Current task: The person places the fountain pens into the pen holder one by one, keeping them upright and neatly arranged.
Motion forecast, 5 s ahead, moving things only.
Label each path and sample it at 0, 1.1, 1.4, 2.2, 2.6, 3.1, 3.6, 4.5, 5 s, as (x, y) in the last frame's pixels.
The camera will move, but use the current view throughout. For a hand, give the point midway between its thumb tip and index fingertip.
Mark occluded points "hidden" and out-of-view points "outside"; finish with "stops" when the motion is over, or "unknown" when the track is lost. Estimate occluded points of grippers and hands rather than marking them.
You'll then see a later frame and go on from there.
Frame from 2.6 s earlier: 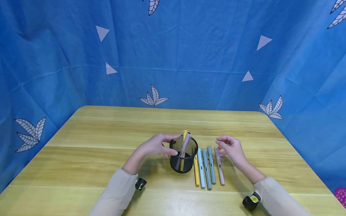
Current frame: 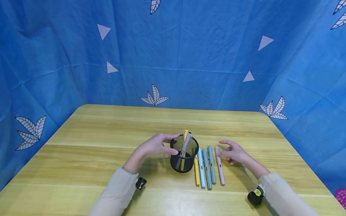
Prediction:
light pink fountain pen: (220, 166) (220, 166) (221, 166) (227, 168) (227, 167) (225, 161) (223, 153) (215, 139) (212, 131)
right hand: (220, 147) (217, 152) (216, 152) (218, 153) (218, 152) (219, 145) (219, 137) (215, 122) (218, 115)

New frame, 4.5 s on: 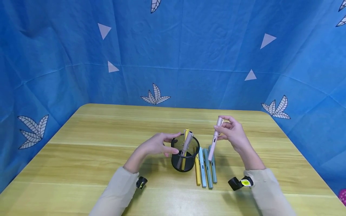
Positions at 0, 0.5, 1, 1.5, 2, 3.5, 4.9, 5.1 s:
light pink fountain pen: (215, 139) (212, 131) (207, 127) (204, 129) (198, 136) (189, 149) stops
right hand: (216, 122) (218, 114) (214, 111) (210, 113) (203, 119) (194, 129) (203, 133) (204, 135)

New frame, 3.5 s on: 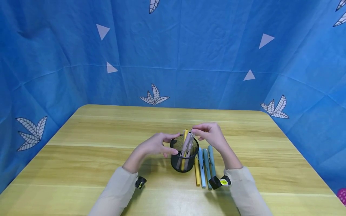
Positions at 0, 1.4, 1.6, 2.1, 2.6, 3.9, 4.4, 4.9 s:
right hand: (193, 129) (202, 133) (203, 135) (205, 139) (209, 144) (210, 150) stops

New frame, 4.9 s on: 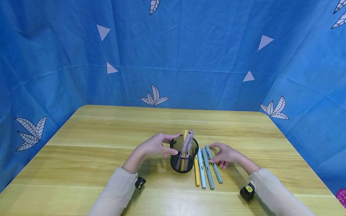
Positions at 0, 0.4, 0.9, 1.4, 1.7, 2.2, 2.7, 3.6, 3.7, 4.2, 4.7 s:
teal fountain pen: (214, 164) (216, 164) (219, 164) (219, 161) (219, 160) (219, 155) (219, 148) (218, 138) (219, 136) (222, 130) (218, 131)
right hand: (210, 153) (211, 154) (214, 155) (215, 150) (216, 147) (216, 141) (213, 139) (214, 129) (215, 127) (219, 120) (216, 123)

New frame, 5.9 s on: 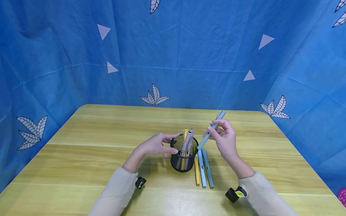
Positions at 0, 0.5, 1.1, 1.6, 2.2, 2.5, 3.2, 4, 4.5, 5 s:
teal fountain pen: (211, 131) (203, 133) (198, 139) (196, 142) (193, 149) stops
right hand: (210, 125) (202, 129) (202, 127) (198, 130) (194, 136) (195, 135) (200, 134) (204, 136) (207, 137) (209, 140)

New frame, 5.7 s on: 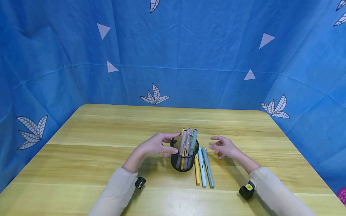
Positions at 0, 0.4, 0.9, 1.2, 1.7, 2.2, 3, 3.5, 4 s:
teal fountain pen: (208, 167) (208, 167) (208, 167) (208, 167) (208, 167) (208, 168) (208, 166) (211, 166) (215, 166)
right hand: (211, 141) (211, 142) (209, 143) (208, 144) (206, 146) (204, 149) (204, 151) stops

